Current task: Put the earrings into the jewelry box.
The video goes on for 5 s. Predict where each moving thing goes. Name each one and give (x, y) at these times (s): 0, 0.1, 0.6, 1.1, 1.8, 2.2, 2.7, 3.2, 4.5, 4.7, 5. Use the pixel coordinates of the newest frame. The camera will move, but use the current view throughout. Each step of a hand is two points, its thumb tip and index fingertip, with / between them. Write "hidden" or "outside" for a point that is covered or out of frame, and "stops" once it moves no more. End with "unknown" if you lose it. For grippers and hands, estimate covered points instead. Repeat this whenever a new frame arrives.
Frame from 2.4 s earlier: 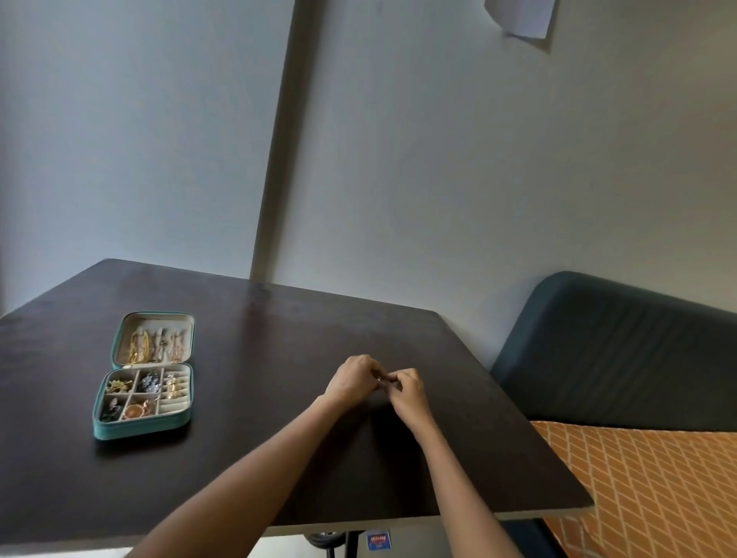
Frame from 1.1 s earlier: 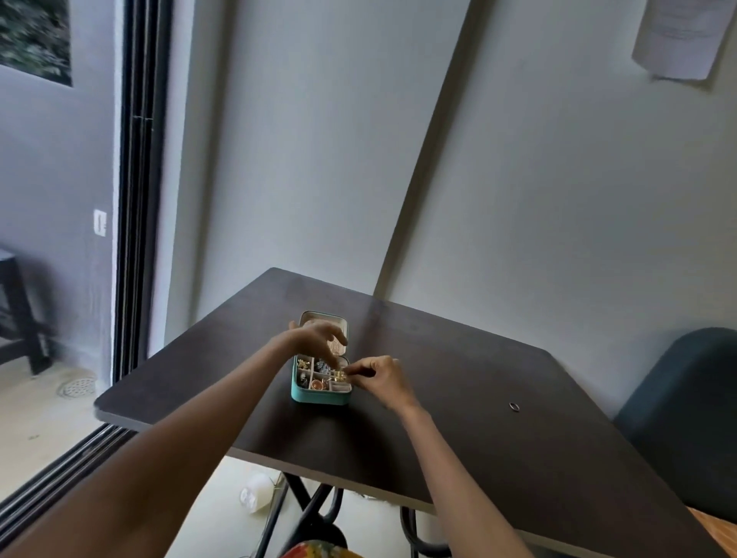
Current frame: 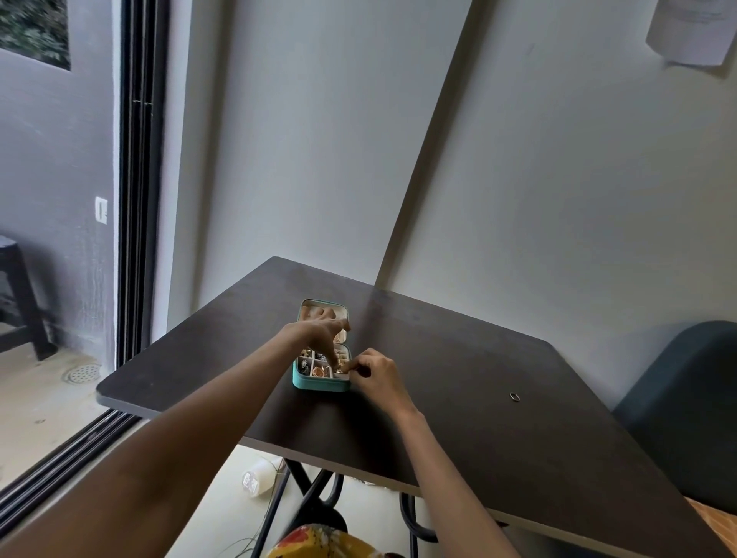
small metal earring: (515, 397) (515, 397) (515, 397) (515, 397) (508, 394) (488, 374) (391, 325) (350, 366) (343, 376) (343, 376) hidden
left hand: (337, 367)/(348, 325) (338, 367)/(349, 325) (394, 353)/(401, 340) (494, 389)/(501, 383) (506, 393)/(504, 391) (490, 376)/(485, 377) (384, 329)/(382, 325) (343, 373)/(356, 343) (339, 371)/(350, 333) (340, 371)/(350, 334) (317, 318)/(310, 305)
right hand: (350, 372)/(344, 370) (349, 372)/(344, 371) (422, 361)/(418, 358) (518, 402)/(517, 395) (513, 394)/(507, 399) (489, 377)/(489, 370) (391, 330)/(390, 325) (350, 369)/(351, 364) (363, 373)/(345, 372) (363, 373)/(345, 373) (363, 348)/(361, 342)

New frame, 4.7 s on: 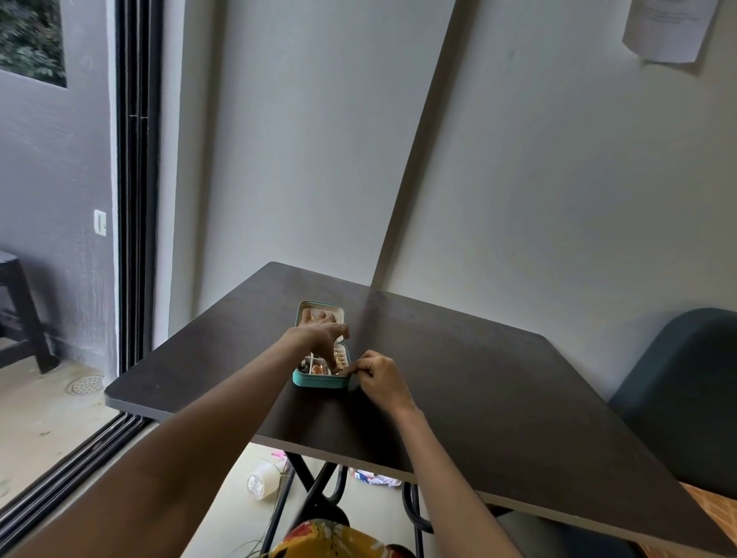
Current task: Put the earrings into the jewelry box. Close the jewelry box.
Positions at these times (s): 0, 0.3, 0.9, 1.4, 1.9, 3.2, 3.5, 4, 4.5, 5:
teal jewelry box: (321, 353) (323, 351) (342, 352) (413, 357) (413, 355) (413, 363) (416, 353) (417, 346) stops
left hand: (338, 369)/(348, 333) (315, 318)/(307, 307) (327, 339)/(326, 333) (398, 336)/(400, 333) (394, 331)/(402, 328) (405, 370)/(404, 345) (418, 368)/(406, 345) (374, 347)/(394, 330) (386, 344)/(394, 336) (385, 337)/(388, 337)
right hand: (361, 369)/(343, 371) (360, 346)/(359, 340) (367, 339)/(357, 348) (433, 343)/(428, 341) (433, 342)/(430, 338) (435, 352)/(434, 349) (430, 347)/(431, 350) (401, 373)/(427, 342) (406, 371)/(429, 340) (407, 370)/(430, 339)

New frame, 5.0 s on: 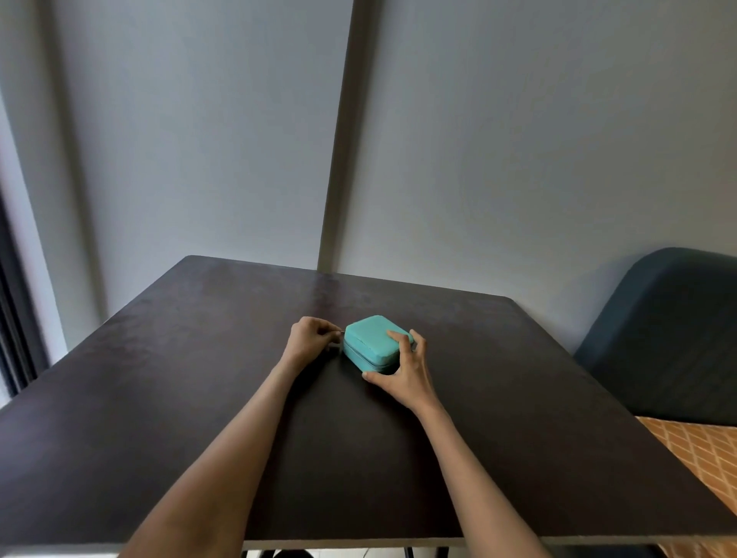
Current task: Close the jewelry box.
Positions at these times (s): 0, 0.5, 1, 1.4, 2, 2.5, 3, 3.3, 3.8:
teal jewelry box: (375, 343) (375, 340) (378, 337) (379, 335) (380, 334) (352, 335) stops
left hand: (335, 336)/(339, 335) (356, 366)/(358, 368) (363, 365)/(358, 371) (358, 368)/(375, 338) (384, 355)/(368, 339) (371, 358)/(377, 345) (370, 348)/(376, 340) (371, 350)/(378, 338) (355, 337)/(323, 309)
right hand: (365, 375)/(389, 332) (361, 371)/(389, 333) (371, 374)/(364, 358) (377, 362)/(375, 356) (415, 346)/(410, 337) (391, 342)/(390, 340) (377, 325)/(373, 323) (374, 326)/(369, 323) (384, 322)/(380, 328)

